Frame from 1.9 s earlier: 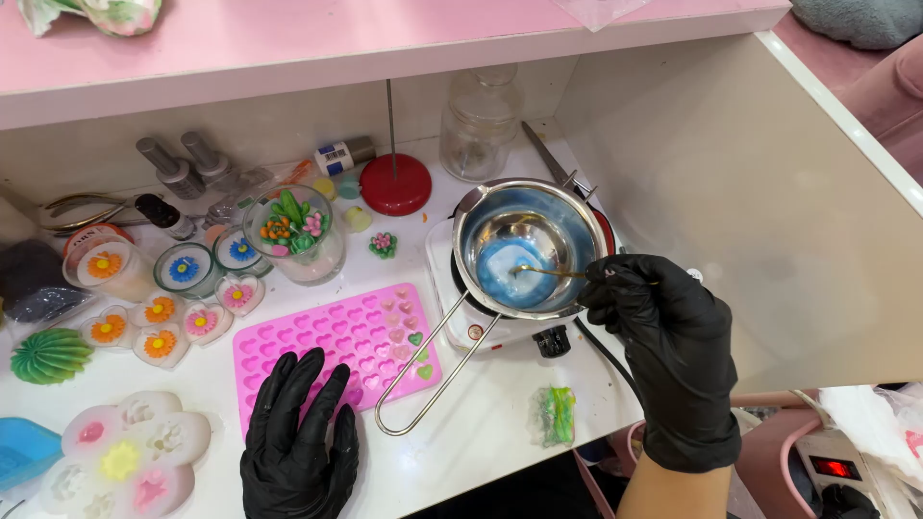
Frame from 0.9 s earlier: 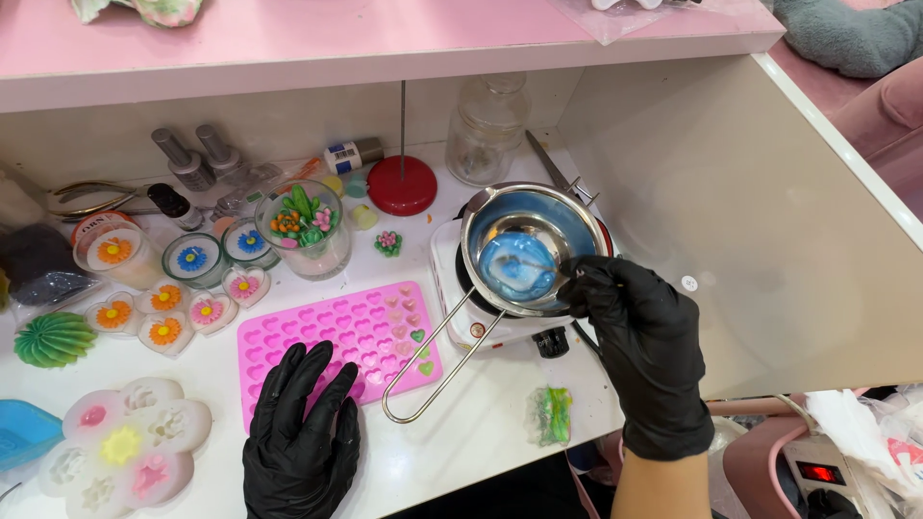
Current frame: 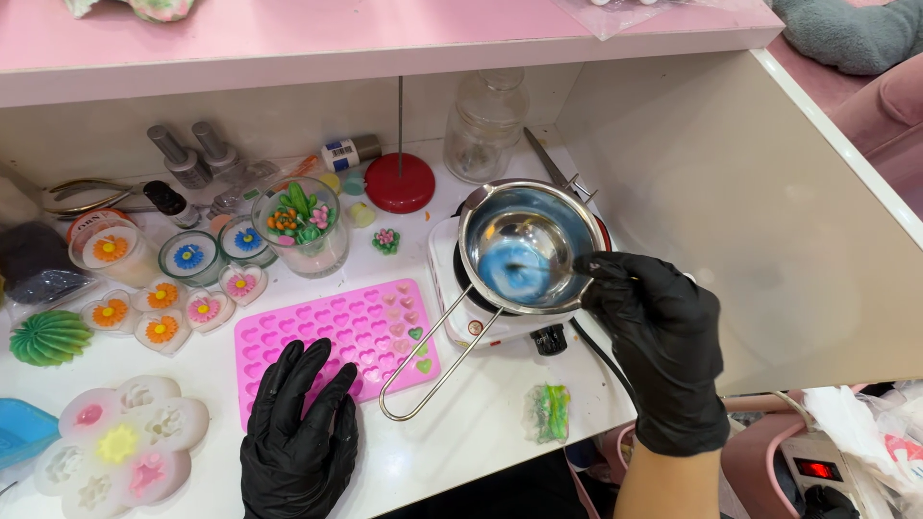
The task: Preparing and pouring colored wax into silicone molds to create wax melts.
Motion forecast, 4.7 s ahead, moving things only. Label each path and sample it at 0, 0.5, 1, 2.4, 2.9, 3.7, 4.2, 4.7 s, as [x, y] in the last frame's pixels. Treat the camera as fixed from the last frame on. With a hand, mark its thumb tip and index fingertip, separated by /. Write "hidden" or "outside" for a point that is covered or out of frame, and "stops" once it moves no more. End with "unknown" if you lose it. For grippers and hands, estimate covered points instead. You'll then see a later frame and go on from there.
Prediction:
right hand: [597, 286]/[598, 261] [626, 276]/[626, 258] [594, 281]/[599, 262] [605, 277]/[606, 255] [579, 294]/[579, 263] [625, 270]/[624, 253] [591, 283]/[585, 263] [630, 275]/[620, 260]

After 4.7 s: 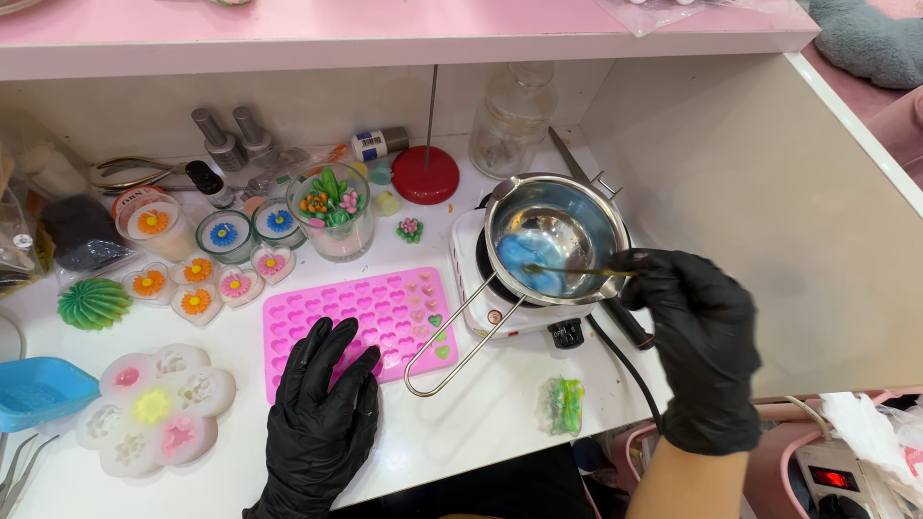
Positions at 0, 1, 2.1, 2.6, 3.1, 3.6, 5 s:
small gold spoon: [591, 271] [612, 266] [597, 247] [578, 249] [614, 248] [583, 271] [597, 258]
right hand: [649, 273]/[639, 258] [667, 242]/[658, 242] [633, 260]/[633, 243] [602, 269]/[604, 245] [640, 263]/[645, 243] [616, 285]/[617, 262] [621, 272]/[622, 253]

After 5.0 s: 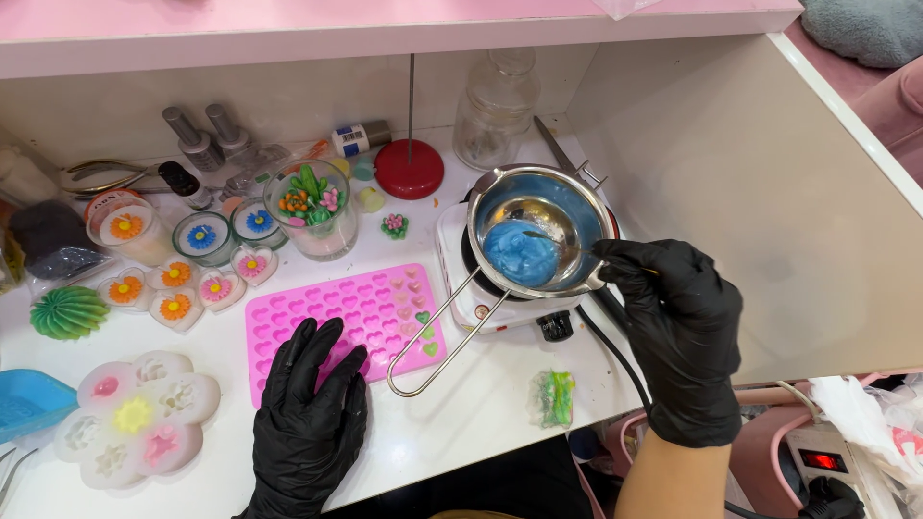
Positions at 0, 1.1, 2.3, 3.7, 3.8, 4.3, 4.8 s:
small gold spoon: [586, 251] [563, 246] [598, 257] [581, 237] [575, 256] [600, 249] [588, 256]
right hand: [610, 264]/[611, 246] [587, 260]/[590, 246] [633, 247]/[625, 239] [618, 244]/[616, 230] [623, 249]/[617, 237] [644, 248]/[640, 238] [633, 254]/[628, 245]

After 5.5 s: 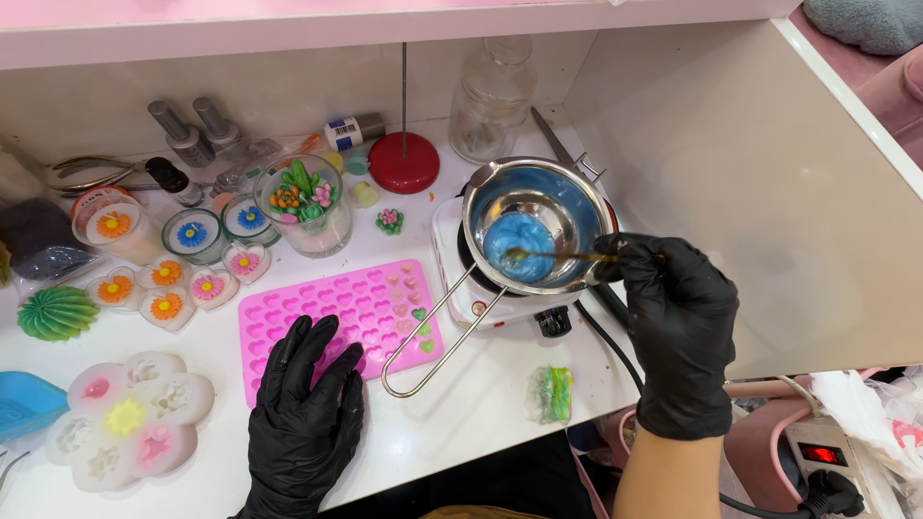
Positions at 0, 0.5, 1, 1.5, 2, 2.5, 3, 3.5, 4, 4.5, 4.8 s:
pink silicone heart mold: [340, 329] [340, 329] [340, 329] [340, 329] [340, 329] [340, 329] [340, 329] [340, 329] [340, 329] [340, 329] [359, 341]
black hot plate knob: [554, 321] [554, 321] [554, 321] [550, 321] [550, 324] [552, 326] [556, 337] [561, 343] [569, 349] [568, 376] [568, 376]
left hand: [353, 380]/[359, 348] [350, 382]/[359, 346] [350, 379]/[356, 346] [351, 385]/[354, 352] [348, 386]/[351, 354] [344, 390]/[345, 361] [341, 396]/[339, 371] [334, 391]/[294, 350] [325, 387]/[281, 349] [328, 374]/[249, 342] [306, 388]/[243, 357]
right hand: [622, 255]/[620, 245] [604, 271]/[612, 248] [674, 339]/[664, 311] [545, 326]/[574, 319] [542, 324]/[572, 321] [544, 325]/[576, 318] [530, 343]/[594, 295] [541, 340]/[565, 324] [551, 339]/[570, 330] [455, 409]/[457, 381] [442, 374]/[459, 340]

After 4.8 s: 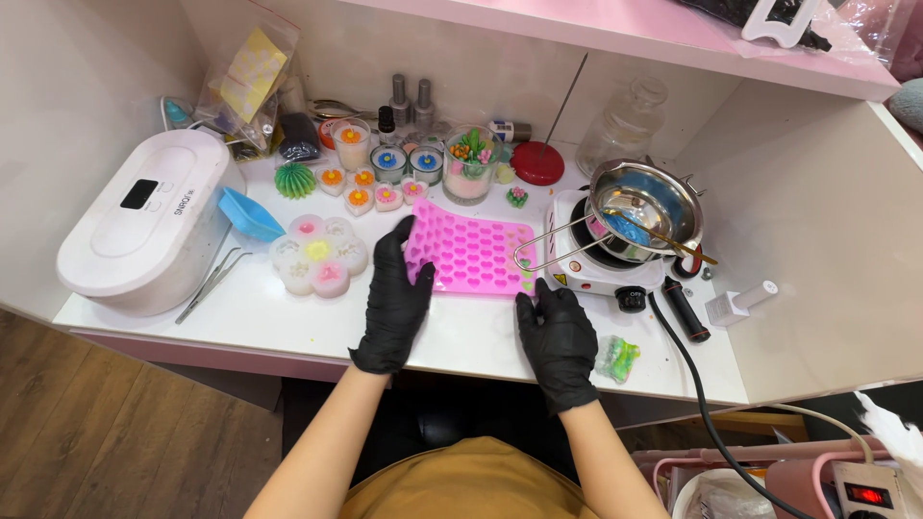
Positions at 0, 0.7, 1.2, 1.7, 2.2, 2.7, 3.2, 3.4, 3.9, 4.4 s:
pink silicone heart mold: [469, 254] [455, 251] [449, 247] [464, 265] [463, 277] [456, 279] [455, 280] [454, 280] [453, 278] [473, 277]
left hand: [429, 266]/[407, 220] [412, 247]/[405, 232] [396, 242]/[383, 226] [413, 264]/[415, 241] [394, 270]/[405, 248] [388, 270]/[399, 249] [385, 272]/[392, 252] [384, 272]/[391, 253] [394, 274]/[404, 240] [507, 300]/[502, 248]
right hand: [519, 302]/[538, 283] [522, 269]/[516, 269] [527, 285]/[523, 262] [543, 268]/[518, 253] [553, 275]/[530, 257] [550, 277]/[525, 259] [544, 280]/[525, 264] [542, 280]/[526, 268] [522, 284]/[511, 259] [539, 281]/[523, 267]

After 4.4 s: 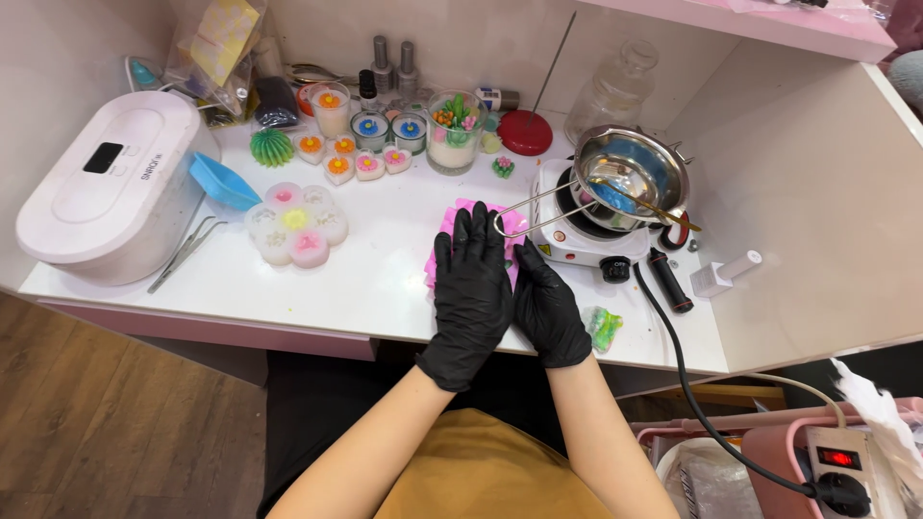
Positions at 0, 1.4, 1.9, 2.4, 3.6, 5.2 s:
pink silicone heart mold: [464, 248] [481, 257] [481, 259] [484, 276] [477, 292] [475, 304]
left hand: [498, 270]/[492, 215] [478, 236]/[480, 226] [481, 262]/[472, 238] [488, 288]/[469, 252] [477, 302]/[469, 272] [478, 306]/[469, 282]
right hand: [531, 251]/[515, 238] [521, 247]/[498, 234] [508, 258]/[492, 232] [526, 254]/[519, 244] [519, 261]/[503, 252] [521, 265]/[511, 254]

